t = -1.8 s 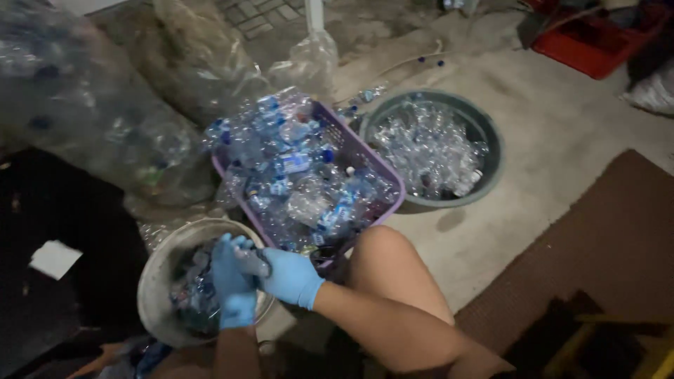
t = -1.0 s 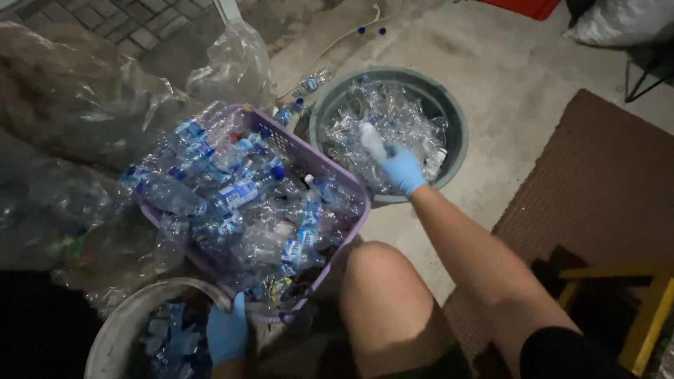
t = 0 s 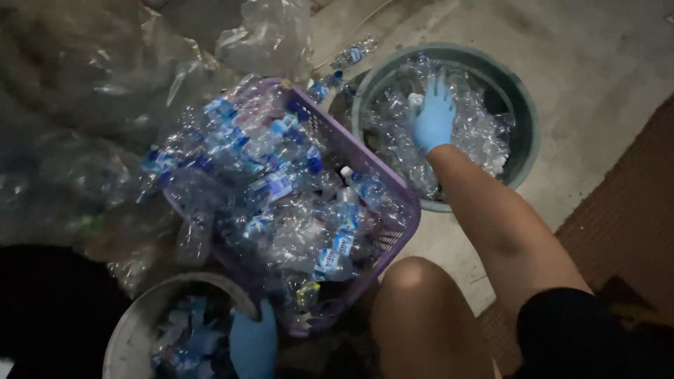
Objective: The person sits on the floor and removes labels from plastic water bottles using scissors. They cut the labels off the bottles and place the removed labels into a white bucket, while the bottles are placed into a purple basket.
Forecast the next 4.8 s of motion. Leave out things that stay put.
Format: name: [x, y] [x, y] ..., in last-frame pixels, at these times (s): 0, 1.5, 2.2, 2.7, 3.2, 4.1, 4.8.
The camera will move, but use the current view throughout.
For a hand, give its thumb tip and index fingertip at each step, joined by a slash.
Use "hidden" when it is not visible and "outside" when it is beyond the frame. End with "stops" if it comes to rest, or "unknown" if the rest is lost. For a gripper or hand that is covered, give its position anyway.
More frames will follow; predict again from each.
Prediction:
small white plastic bottle: [418, 103] [411, 132] stops
clear blue-tinted water bottle: [281, 182] [245, 336] outside [189, 351] [155, 368] [169, 359] [160, 378]
dark-handled scissors: hidden hidden [293, 332] [294, 307] outside outside outside
blue and white bottle label: [274, 187] [252, 367] outside [218, 362] [183, 375] [202, 376] outside
blue bottle cap: [314, 164] [227, 253] [131, 357] [126, 320] [82, 353] [101, 319] [79, 356]
left hand: [265, 303]/[252, 315] [216, 315]/[222, 300] outside outside/[177, 371] outside outside outside
right hand: [413, 109]/[429, 82] outside [317, 336]/[303, 315] [322, 317]/[311, 293] outside outside outside

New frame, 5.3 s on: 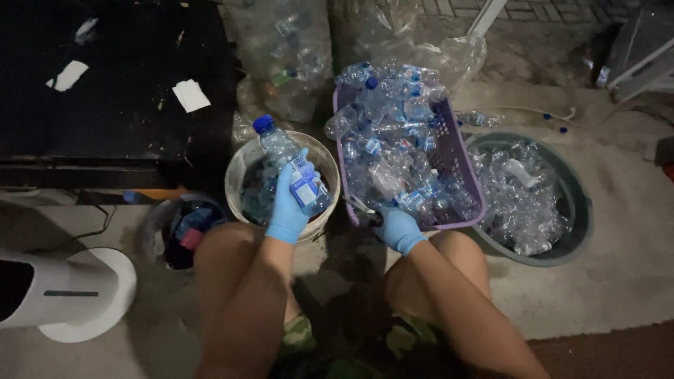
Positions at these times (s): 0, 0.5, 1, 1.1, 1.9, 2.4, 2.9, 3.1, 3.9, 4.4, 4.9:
clear blue-tinted water bottle: [292, 167] [302, 169] [314, 170] [326, 174] [369, 170] [366, 171] [360, 175] [358, 177] [368, 172] [357, 175] [368, 175]
blue and white bottle label: [304, 187] [316, 183] [325, 184] [337, 189] [368, 182] [366, 186] [364, 192] [364, 195] [351, 189] stops
blue bottle cap: [263, 124] [268, 133] [285, 131] [299, 131] [377, 123] [365, 126] [354, 129] [350, 132] [372, 126] [351, 130] [366, 128]
left hand: [288, 161]/[302, 152] [299, 162]/[304, 160] [309, 165]/[314, 161] [320, 168]/[326, 162] [359, 191]/[352, 191] [356, 192]/[346, 189] [354, 193]/[351, 202] [350, 194]/[348, 201] [344, 184]/[340, 183] [338, 182]/[339, 175] [338, 189]/[342, 180]
right hand: [373, 227]/[373, 210] [377, 225]/[381, 219] [374, 205]/[373, 200] [373, 193]/[362, 189] [364, 191]/[363, 182] [363, 195]/[362, 183] [363, 200]/[361, 186] [367, 202]/[362, 189] [361, 201]/[366, 183] [364, 201]/[366, 180] [361, 204]/[375, 178]

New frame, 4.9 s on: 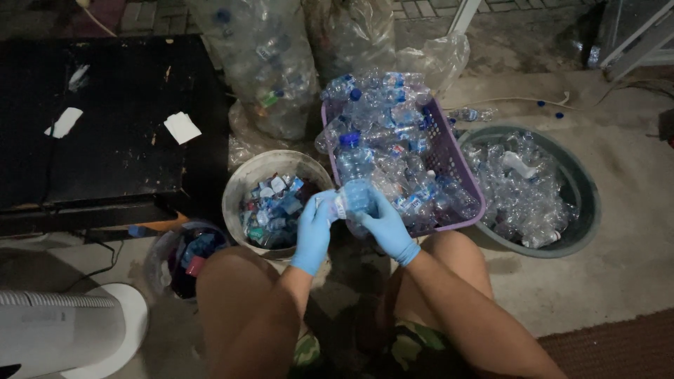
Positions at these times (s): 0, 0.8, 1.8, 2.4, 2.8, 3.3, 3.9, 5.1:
clear blue-tinted water bottle: [357, 185] [355, 187] [350, 186] [345, 183] [355, 180] [359, 182] [323, 233] [333, 221]
blue and white bottle label: [341, 203] [329, 207] [325, 205] [324, 201] [323, 204] [283, 195] hidden hidden
blue bottle cap: [350, 139] [353, 142] [345, 147] [336, 145] [351, 132] [354, 135] [288, 195] [310, 192]
left hand: [329, 202]/[333, 193] [339, 200]/[331, 183] [339, 198]/[334, 193] [332, 195]/[329, 189] [306, 190]/[310, 190] [287, 193]/[282, 195] [285, 175]/[299, 156] [323, 181]/[324, 174]
right hand: [353, 215]/[365, 187] [349, 220]/[354, 189] [340, 219]/[358, 186] [332, 226]/[350, 188] [342, 212]/[351, 184] [348, 216]/[359, 186] [353, 254]/[325, 239] [331, 248]/[331, 225]

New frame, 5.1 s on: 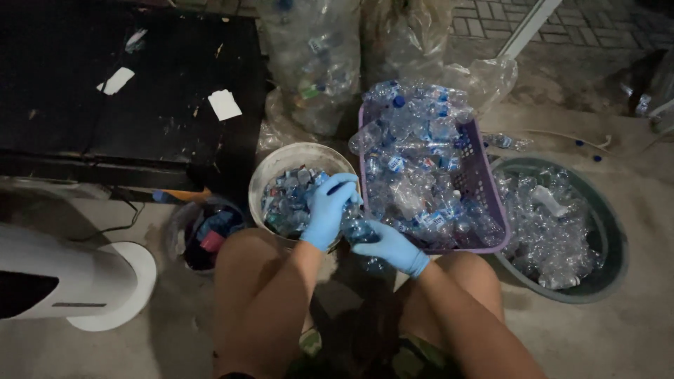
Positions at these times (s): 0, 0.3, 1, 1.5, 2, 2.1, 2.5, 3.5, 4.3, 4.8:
clear blue-tinted water bottle: [358, 227] [355, 222] [359, 209] [354, 217] [354, 223] [354, 225] [372, 242] [393, 170] [376, 143] [374, 143]
blue bottle cap: [339, 196] [326, 200] hidden hidden hidden hidden hidden hidden hidden hidden
left hand: [353, 187]/[355, 180] [330, 176]/[328, 175] [204, 212]/[213, 215] [191, 256]/[186, 259] [211, 238]/[208, 235] [249, 221]/[243, 215] [367, 207]/[375, 199] [388, 128]/[414, 104] [373, 105]/[383, 95] [386, 109]/[387, 101]
right hand: [352, 254]/[355, 231] [351, 247]/[361, 223] [347, 231]/[357, 219] [342, 234]/[351, 221] [342, 237]/[350, 227] [339, 237]/[344, 227] [368, 244]/[358, 238] [425, 199]/[373, 191] [388, 155]/[359, 157] [372, 157]/[360, 156]

